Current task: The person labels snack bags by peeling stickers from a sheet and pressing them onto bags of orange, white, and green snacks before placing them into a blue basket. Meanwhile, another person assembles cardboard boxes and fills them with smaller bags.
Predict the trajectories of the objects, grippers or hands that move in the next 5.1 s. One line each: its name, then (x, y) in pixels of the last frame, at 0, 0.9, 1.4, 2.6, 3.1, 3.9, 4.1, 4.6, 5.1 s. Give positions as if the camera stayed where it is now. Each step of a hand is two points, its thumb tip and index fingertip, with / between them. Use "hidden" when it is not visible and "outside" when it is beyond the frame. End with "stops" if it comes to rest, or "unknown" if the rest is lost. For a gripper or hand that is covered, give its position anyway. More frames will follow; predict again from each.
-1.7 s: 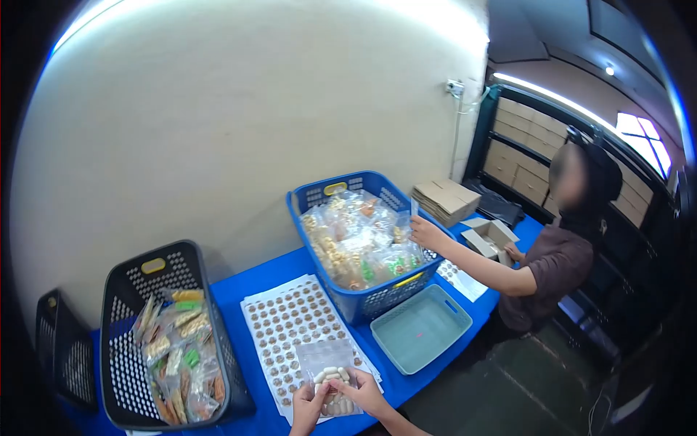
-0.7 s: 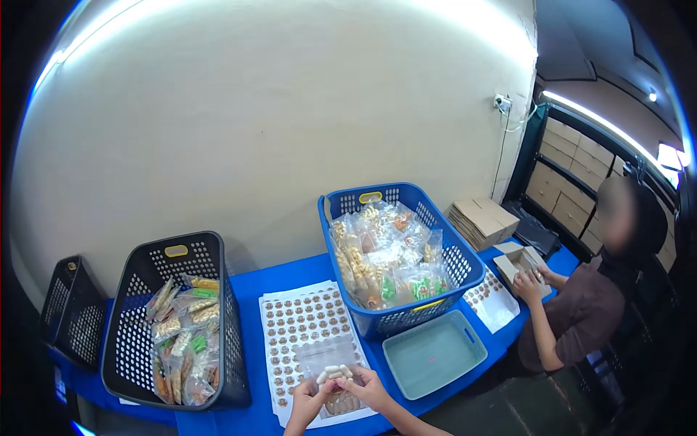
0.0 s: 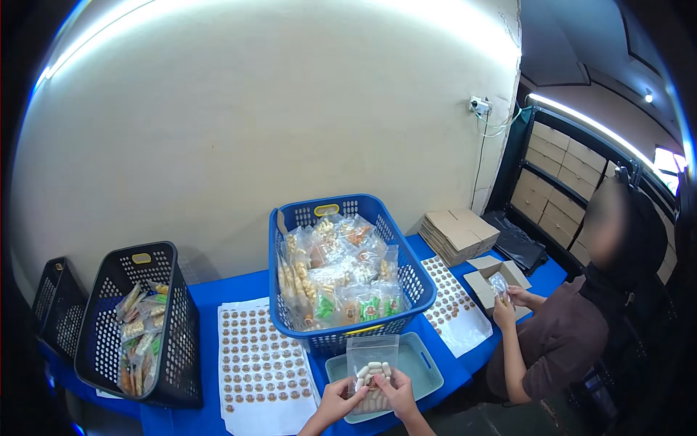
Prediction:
clear bag of white snacks: (372, 374) (407, 374) (422, 373) (355, 387) (301, 388) (312, 394) (322, 396) (352, 394) (349, 387)
left hand: (367, 389)/(365, 385) (409, 387)/(398, 380) (420, 381)/(413, 380) (357, 402)/(347, 393) (296, 396)/(296, 395) (307, 405)/(302, 406) (318, 406)/(313, 409) (328, 378)/(336, 380) (321, 371)/(333, 378)
right hand: (377, 377)/(373, 369) (409, 377)/(406, 370) (430, 381)/(425, 372) (361, 391)/(355, 384) (299, 402)/(299, 387) (310, 402)/(312, 392) (321, 403)/(321, 394) (351, 405)/(351, 393) (360, 405)/(357, 393)

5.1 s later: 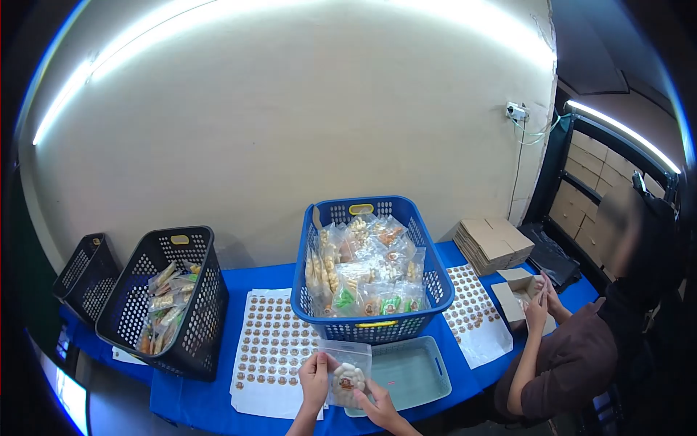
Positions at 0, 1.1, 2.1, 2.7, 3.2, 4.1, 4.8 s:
clear bag of white snacks: (346, 374) (282, 369) (356, 394) (317, 365) (336, 391) (375, 345) (389, 290)
left hand: (322, 353)/(333, 363) (262, 343)/(269, 359) (360, 386)/(356, 387) (299, 348)/(306, 347) (337, 350)/(344, 358) (364, 375)/(366, 375) (368, 291)/(356, 284)
right hand: (353, 393)/(354, 382) (361, 408)/(363, 403) (368, 398)/(373, 397) (374, 408)/(380, 411) (378, 403)/(371, 410) (386, 378)/(380, 380) (419, 375)/(414, 373)

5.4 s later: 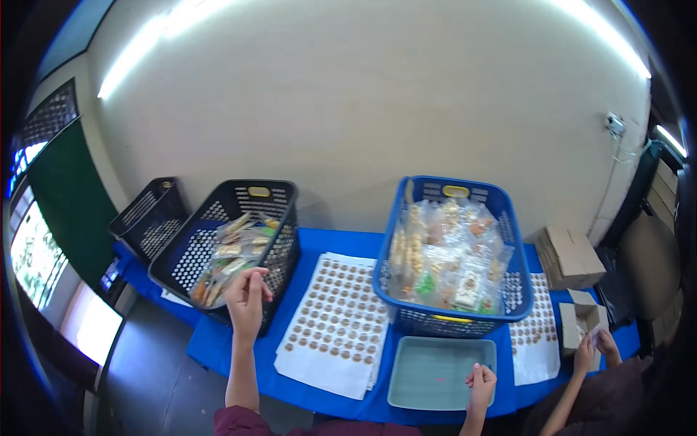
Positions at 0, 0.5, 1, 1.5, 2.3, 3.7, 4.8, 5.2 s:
clear bag of green stick snacks: hidden (245, 270) (245, 270) (243, 269) (219, 262) (196, 252) stops
left hand: (256, 274)/(265, 273) (168, 239)/(176, 239) (235, 239)/(235, 237) (250, 293)/(259, 283) (212, 251)/(214, 233) (196, 265)/(196, 256) stops
right hand: (477, 364)/(472, 379) (393, 342)/(390, 358) (344, 349)/(337, 363) (317, 351)/(313, 364) (283, 341)/(284, 342) (282, 357)/(289, 344) (288, 351)/(293, 348) (288, 349)/(291, 348)

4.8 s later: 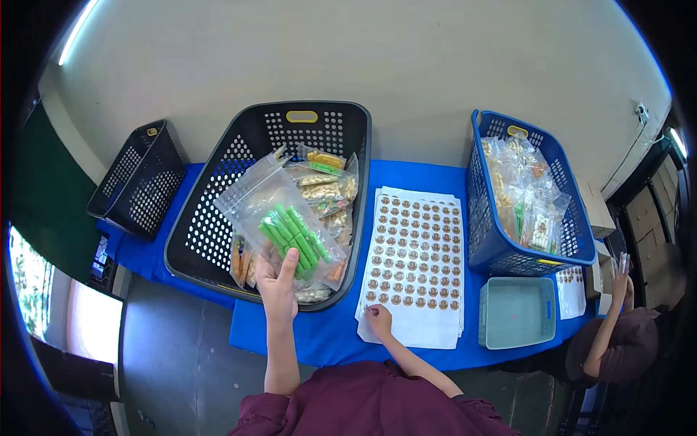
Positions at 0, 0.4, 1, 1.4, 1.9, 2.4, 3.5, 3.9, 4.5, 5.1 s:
clear bag of green stick snacks: (280, 225) (283, 224) (290, 224) (320, 238) (415, 288) (415, 289) (413, 295) stops
round brown label sticker: (369, 311) (371, 310) (423, 307) (434, 300) (420, 306) (419, 301) (414, 308) stops
left hand: (293, 250)/(278, 232) (295, 248)/(282, 229) (301, 249)/(288, 230) (328, 261)/(315, 236) (401, 298)/(403, 289) (414, 307)/(406, 289) (409, 315)/(403, 302) (406, 306)/(405, 299) (409, 299)/(409, 298) (412, 313)/(409, 294)
right hand: (367, 312)/(372, 308) (369, 311)/(371, 309) (419, 310)/(420, 304) (436, 303)/(433, 298) (425, 303)/(434, 286) (423, 298)/(435, 285) (420, 291)/(420, 286) (417, 298)/(418, 289) (415, 307)/(417, 296) (417, 298)/(420, 292)

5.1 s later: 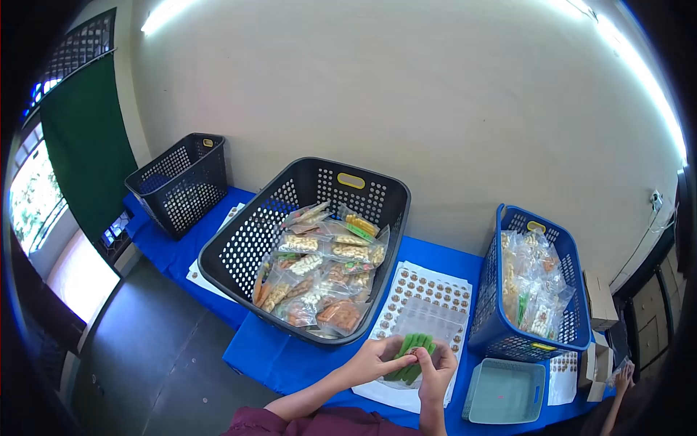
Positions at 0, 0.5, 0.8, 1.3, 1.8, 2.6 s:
clear bag of green stick snacks: (418, 344) (410, 344) (411, 344) (413, 348) (362, 362) (313, 395)
round brown label sticker: (415, 353) (409, 353) (407, 353) (408, 355) (365, 372) (322, 405)
left hand: (414, 360)/(414, 346) (409, 351)/(413, 341) (404, 347)/(406, 340) (404, 365)/(403, 350) (358, 375)/(356, 367) (316, 404)/(310, 397)
right hand: (420, 350)/(423, 346) (409, 354)/(417, 347) (411, 354)/(416, 345) (414, 354)/(418, 348) (369, 366)/(369, 359) (319, 400)/(317, 392)

